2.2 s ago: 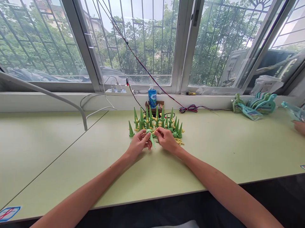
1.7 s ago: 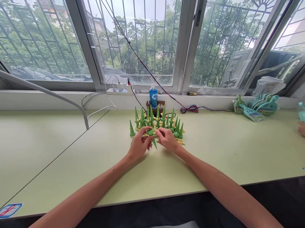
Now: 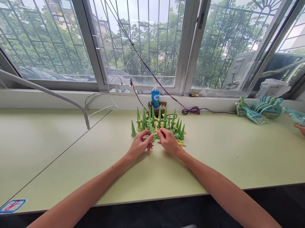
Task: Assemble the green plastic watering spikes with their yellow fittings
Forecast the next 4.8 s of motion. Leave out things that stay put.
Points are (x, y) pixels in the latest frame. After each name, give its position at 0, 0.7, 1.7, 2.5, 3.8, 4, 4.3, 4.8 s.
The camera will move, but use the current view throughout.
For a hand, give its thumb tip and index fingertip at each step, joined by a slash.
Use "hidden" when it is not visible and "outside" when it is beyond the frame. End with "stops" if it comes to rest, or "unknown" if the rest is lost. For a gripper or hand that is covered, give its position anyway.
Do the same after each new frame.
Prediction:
green plastic watering spike: (151, 130) (153, 130) (154, 139) (153, 130) (151, 130) (152, 131) (152, 133) (154, 136)
left hand: (156, 135)/(153, 137) (153, 132)/(150, 131) (154, 134)/(151, 132) (151, 130)/(150, 132) (156, 136)/(152, 141) (156, 137)/(153, 141) (155, 135)/(154, 132) (154, 133)/(153, 134)

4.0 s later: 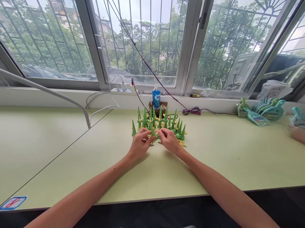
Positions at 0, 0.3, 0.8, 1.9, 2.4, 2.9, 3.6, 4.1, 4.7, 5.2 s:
green plastic watering spike: (152, 131) (153, 132) (154, 135) (152, 132) (151, 134) (154, 135) (154, 132) (153, 130) (154, 136) (155, 140)
left hand: (157, 137)/(153, 141) (156, 135)/(155, 132) (155, 132)/(154, 134) (155, 133)/(150, 129) (150, 129)/(152, 138) (153, 132)/(154, 138) (157, 137)/(154, 137) (156, 134)/(153, 132) (155, 132)/(153, 135) (157, 137)/(152, 137)

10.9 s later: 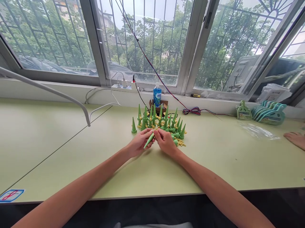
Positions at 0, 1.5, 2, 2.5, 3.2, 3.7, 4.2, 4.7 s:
green plastic watering spike: (150, 139) (150, 147) (151, 144) stops
right hand: (154, 131)/(158, 139) (156, 137)/(151, 137) (156, 137)/(154, 138) (158, 136)/(155, 137) (155, 134)/(152, 135) (155, 133)/(152, 134) (155, 133)/(153, 136) (157, 131)/(155, 135)

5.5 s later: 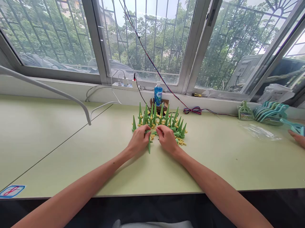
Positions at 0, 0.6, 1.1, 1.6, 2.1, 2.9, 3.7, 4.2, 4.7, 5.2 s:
right hand: (158, 129)/(156, 133) (158, 129)/(157, 133) (157, 130)/(156, 134) (156, 130)/(155, 135) (155, 132)/(155, 135) (154, 131)/(156, 137) (154, 131)/(156, 138) (153, 132)/(154, 137) (154, 130)/(158, 140) (155, 131)/(155, 135)

